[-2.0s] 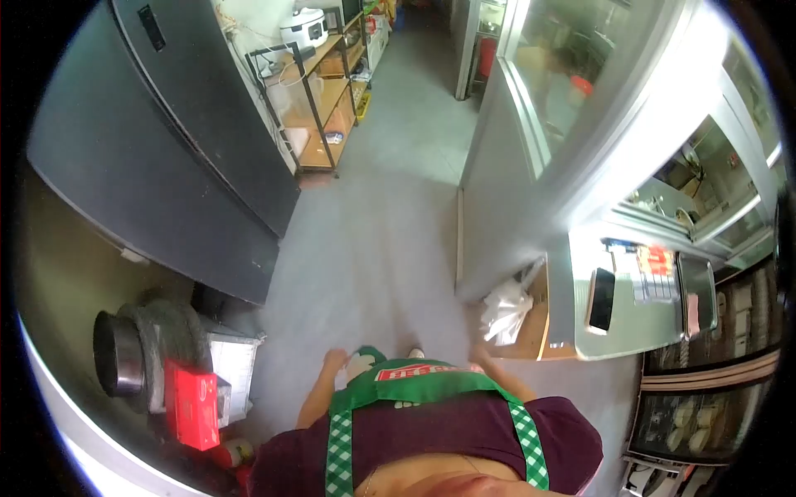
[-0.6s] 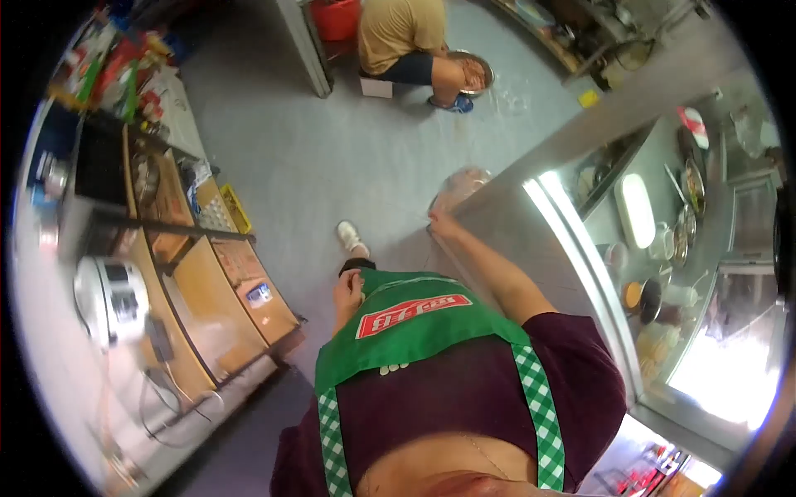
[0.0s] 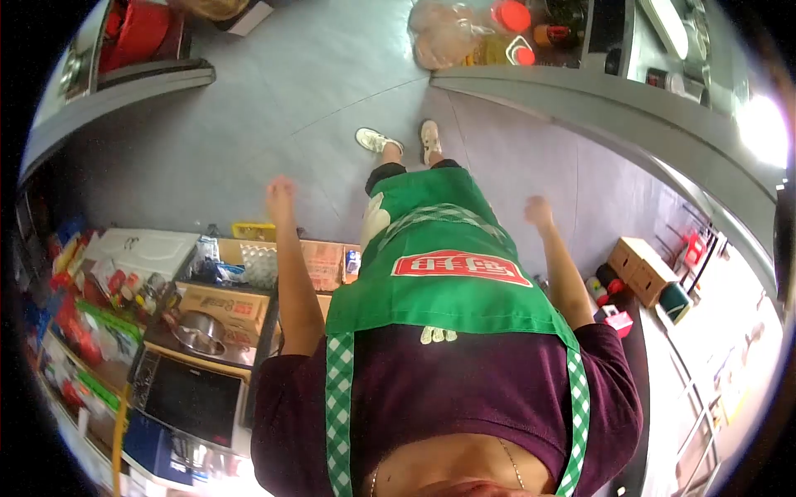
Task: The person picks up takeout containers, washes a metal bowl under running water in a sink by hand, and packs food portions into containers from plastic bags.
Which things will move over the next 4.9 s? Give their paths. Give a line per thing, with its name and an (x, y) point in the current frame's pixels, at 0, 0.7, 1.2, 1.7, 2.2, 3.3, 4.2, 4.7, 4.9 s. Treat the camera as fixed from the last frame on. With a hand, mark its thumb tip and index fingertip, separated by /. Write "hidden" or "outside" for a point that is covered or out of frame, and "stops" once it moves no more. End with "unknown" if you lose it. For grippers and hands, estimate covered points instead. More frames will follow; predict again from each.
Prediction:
stack of white takeout containers: (665, 25) (665, 25) (665, 25) (665, 25) (665, 25) (659, 23) (663, 15) (654, 9) outside
left hand: (283, 181)/(286, 180) (336, 117)/(338, 118) (323, 203)/(321, 209) (322, 73)/(326, 78) (319, 26)/(317, 36) outside unknown
right hand: (524, 211)/(523, 203) (493, 238)/(493, 232) (515, 155)/(511, 148) (478, 185)/(482, 185) (470, 88)/(467, 91) (670, 16)/(659, 26) outside/(662, 8) outside/(659, 5) outside

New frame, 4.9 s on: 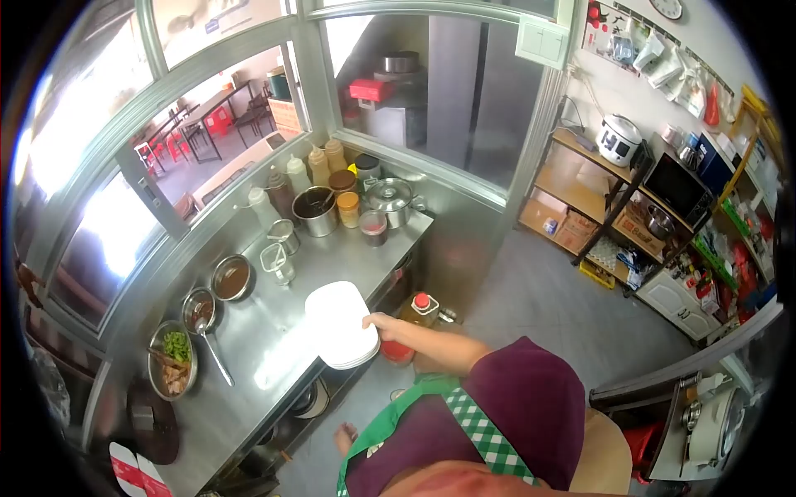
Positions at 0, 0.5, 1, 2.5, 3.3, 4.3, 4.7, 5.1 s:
stack of white takeout containers: (341, 324) (312, 402) (312, 483) hidden hidden hidden hidden hidden
left hand: (336, 420)/(342, 422) (305, 436)/(312, 426) outside outside unknown
right hand: (364, 328)/(353, 324) (329, 392)/(312, 394) (323, 469)/(316, 476) unknown

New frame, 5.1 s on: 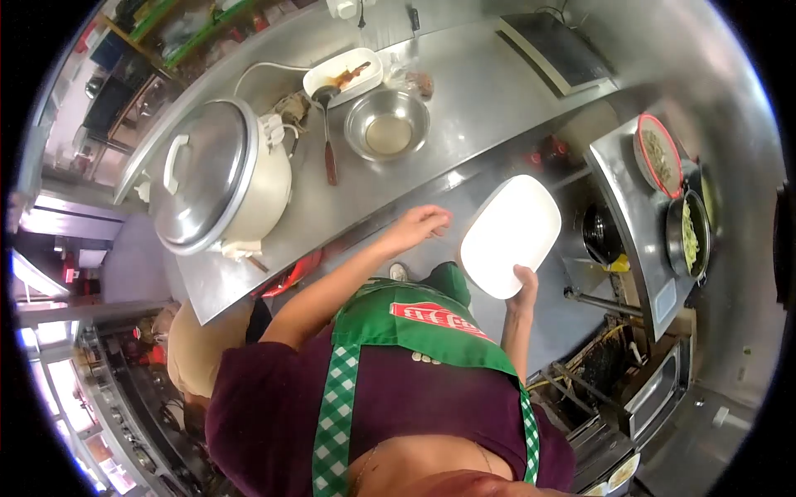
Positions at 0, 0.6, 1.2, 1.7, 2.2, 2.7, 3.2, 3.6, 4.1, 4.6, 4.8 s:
stack of white takeout containers: (510, 236) (484, 74) (453, 50) (442, 48) (428, 50) (423, 51) (420, 48) (416, 49) (413, 47) stops
small clear plastic bag of food: (412, 80) (412, 80) (408, 87) (354, 71) (301, 128) (311, 138) (311, 138) (311, 138) (308, 113) (308, 124) (308, 124)
crumpled brown rag: (292, 108) (292, 108) (292, 108) (292, 108) (292, 108) (292, 108) (266, 138) (267, 126) (275, 130) stops
left hand: (444, 217)/(448, 216) (405, 96)/(405, 100) (395, 88)/(392, 87) (349, 61)/(342, 65) (299, 139)/(297, 136) (307, 100)/(305, 97) (279, 130)/(272, 130) (278, 111)/(272, 114) (323, 103)/(319, 106) (344, 156)/(340, 161) (356, 162)/(358, 165)
right hand: (518, 268)/(514, 249) (499, 87)/(495, 85) (463, 60)/(459, 58) (449, 58)/(446, 56) (429, 59)/(427, 58) (424, 64)/(426, 72) (431, 61)/(432, 67) (422, 61)/(422, 69) (415, 60)/(416, 66) (416, 76)/(417, 85) (420, 107)/(422, 113)

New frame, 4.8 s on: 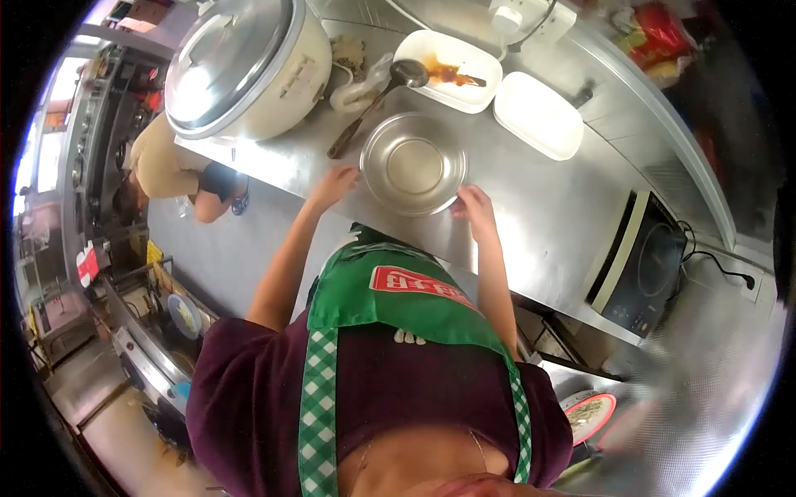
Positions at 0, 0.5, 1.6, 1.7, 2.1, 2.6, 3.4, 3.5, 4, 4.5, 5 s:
stainless steel bowl: (413, 164) (425, 151) (243, 277) (242, 298) (276, 387) (354, 467) outside outside outside (398, 495) outside
left hand: (355, 172)/(359, 172) (379, 165)/(385, 163) (324, 375)/(328, 374) (344, 383)/(349, 382) (369, 397)/(375, 391) (385, 459)/(386, 452) outside outside outside outside outside
right hand: (462, 188)/(459, 192) (472, 173)/(479, 180) (250, 266)/(255, 264) (244, 282)/(247, 280) (258, 376)/(259, 373) (332, 467)/(332, 465) outside outside outside outside outside

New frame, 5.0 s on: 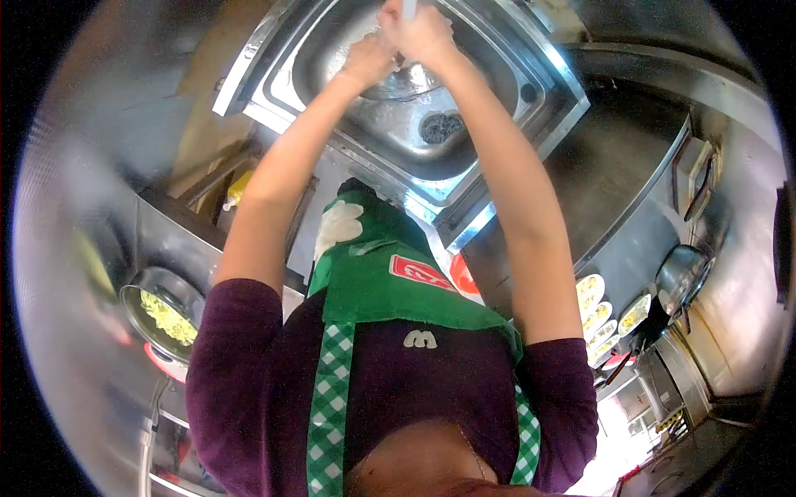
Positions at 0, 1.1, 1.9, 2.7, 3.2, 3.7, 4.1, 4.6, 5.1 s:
stainless steel bowl: (404, 68) (399, 87) (430, 68) (419, 77) (437, 48) (431, 66) (411, 63) (407, 86) (407, 58)
steel wool scourer: (440, 128) (393, 33) (444, 46) (389, 74) (444, 97) (417, 98) (421, 133) stops
left hand: (400, 55)/(400, 40) (355, 85)/(357, 52) (387, 75)/(385, 40) (373, 70)/(372, 70) (388, 68)/(381, 39) (442, 30)/(433, 42) (365, 33)/(395, 45) (371, 55)/(381, 79) (371, 50)/(396, 45)
right hand: (384, 13)/(395, 18) (384, 48)/(381, 31) (447, 70)/(441, 48) (370, 90)/(380, 67) (446, 88)/(462, 89) (416, 95)/(430, 86) (386, 48)/(390, 24) (388, 19)/(394, 19) (466, 58)/(472, 55)

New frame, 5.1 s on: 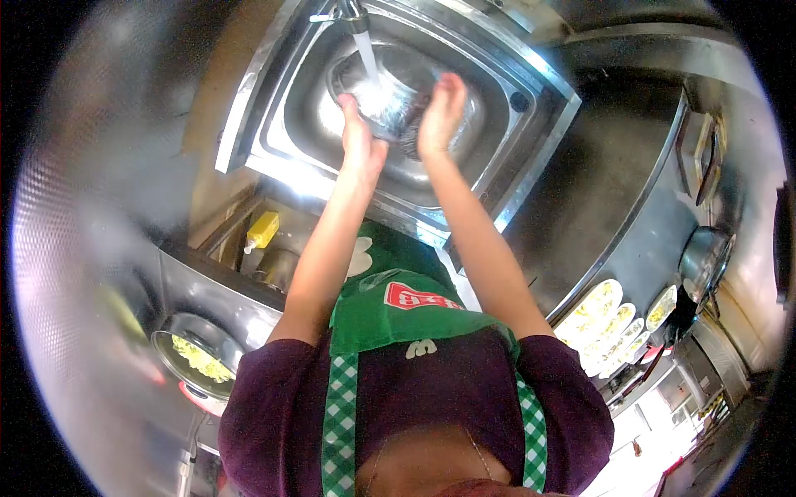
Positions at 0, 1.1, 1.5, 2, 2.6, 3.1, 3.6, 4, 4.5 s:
stainless steel bowl: (383, 94) (384, 117) (379, 103) (373, 97) (396, 102) (402, 118) (397, 151) (387, 107) (377, 121)
left hand: (346, 94)/(371, 82) (335, 98)/(355, 101) (341, 64)/(375, 75) (302, 84)/(337, 83) (390, 47)/(402, 61) (357, 127)/(355, 101) (398, 101)/(379, 85) (343, 128)/(336, 122) (334, 142)/(332, 139)
right hand: (440, 83)/(448, 77) (439, 68)/(431, 72) (392, 107)/(391, 86) (434, 63)/(417, 64) (412, 111)/(425, 83) (449, 111)/(443, 103) (447, 126)/(438, 117) (427, 125)/(443, 117) (345, 83)/(351, 72)

